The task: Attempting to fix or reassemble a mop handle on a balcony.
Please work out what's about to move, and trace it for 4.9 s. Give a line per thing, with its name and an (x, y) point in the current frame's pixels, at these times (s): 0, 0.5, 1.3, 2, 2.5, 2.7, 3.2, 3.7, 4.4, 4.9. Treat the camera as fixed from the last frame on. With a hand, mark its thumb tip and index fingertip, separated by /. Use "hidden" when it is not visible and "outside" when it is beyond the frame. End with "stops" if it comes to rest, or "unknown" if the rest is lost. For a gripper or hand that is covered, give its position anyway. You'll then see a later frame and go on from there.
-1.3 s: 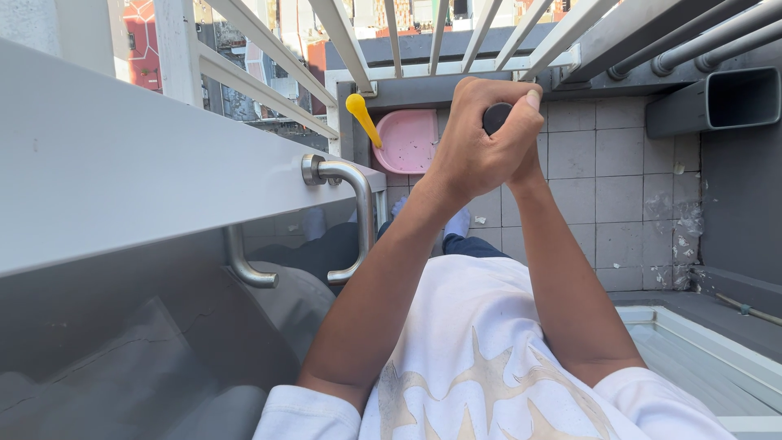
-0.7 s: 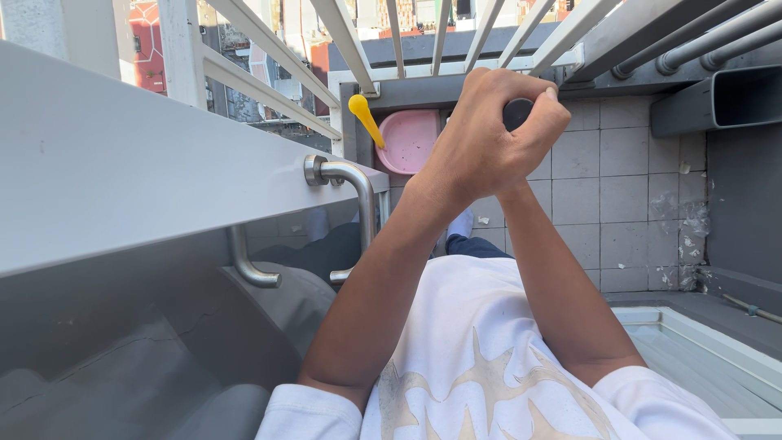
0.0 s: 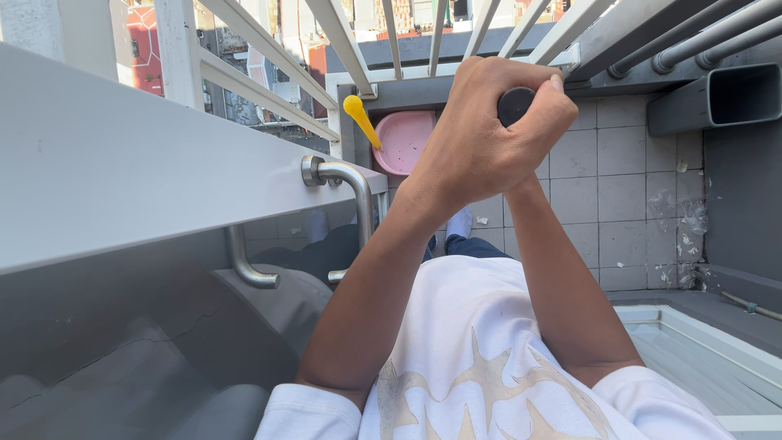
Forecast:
long-handled broom with dark end cap: (514, 106) (503, 118) (512, 120) (538, 123) (554, 127) (553, 123) (527, 118) (526, 139) (542, 133) (535, 131)
left hand: (559, 103)/(544, 127) (537, 110)/(513, 136) (543, 115)/(511, 143) (571, 123)/(536, 160) (588, 126)/(556, 162) (588, 121)/(561, 159) (562, 116)/(534, 148) (553, 142)/(520, 155) (575, 137)/(536, 148) (566, 122)/(541, 152)
right hand: (484, 135)/(486, 123) (488, 121)/(493, 117) (495, 130)/(485, 128) (488, 155)/(485, 147) (483, 142)/(479, 140) (492, 143)/(489, 135) (503, 135)/(502, 120) (479, 147)/(477, 137) (497, 141)/(490, 133) (509, 134)/(497, 131)

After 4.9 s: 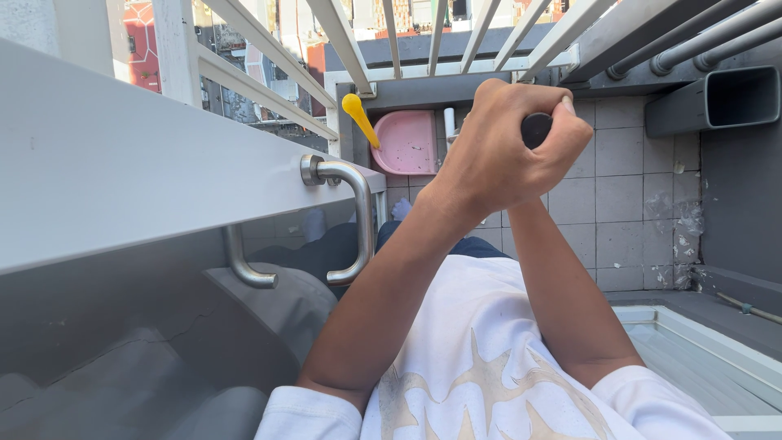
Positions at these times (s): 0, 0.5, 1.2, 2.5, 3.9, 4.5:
long-handled broom with dark end cap: (535, 130) (535, 123) (528, 131) (537, 126) (479, 62) (479, 60)
left hand: (568, 120)/(542, 150) (585, 114)/(551, 138) (555, 121)/(530, 142) (569, 118)/(548, 139) (439, 77)/(411, 57) (382, 98)/(336, 87)
right hand: (508, 132)/(496, 129) (482, 133)/(487, 120) (498, 125)/(485, 136) (498, 127)/(487, 137) (498, 43)/(465, 84) (444, 77)/(456, 78)

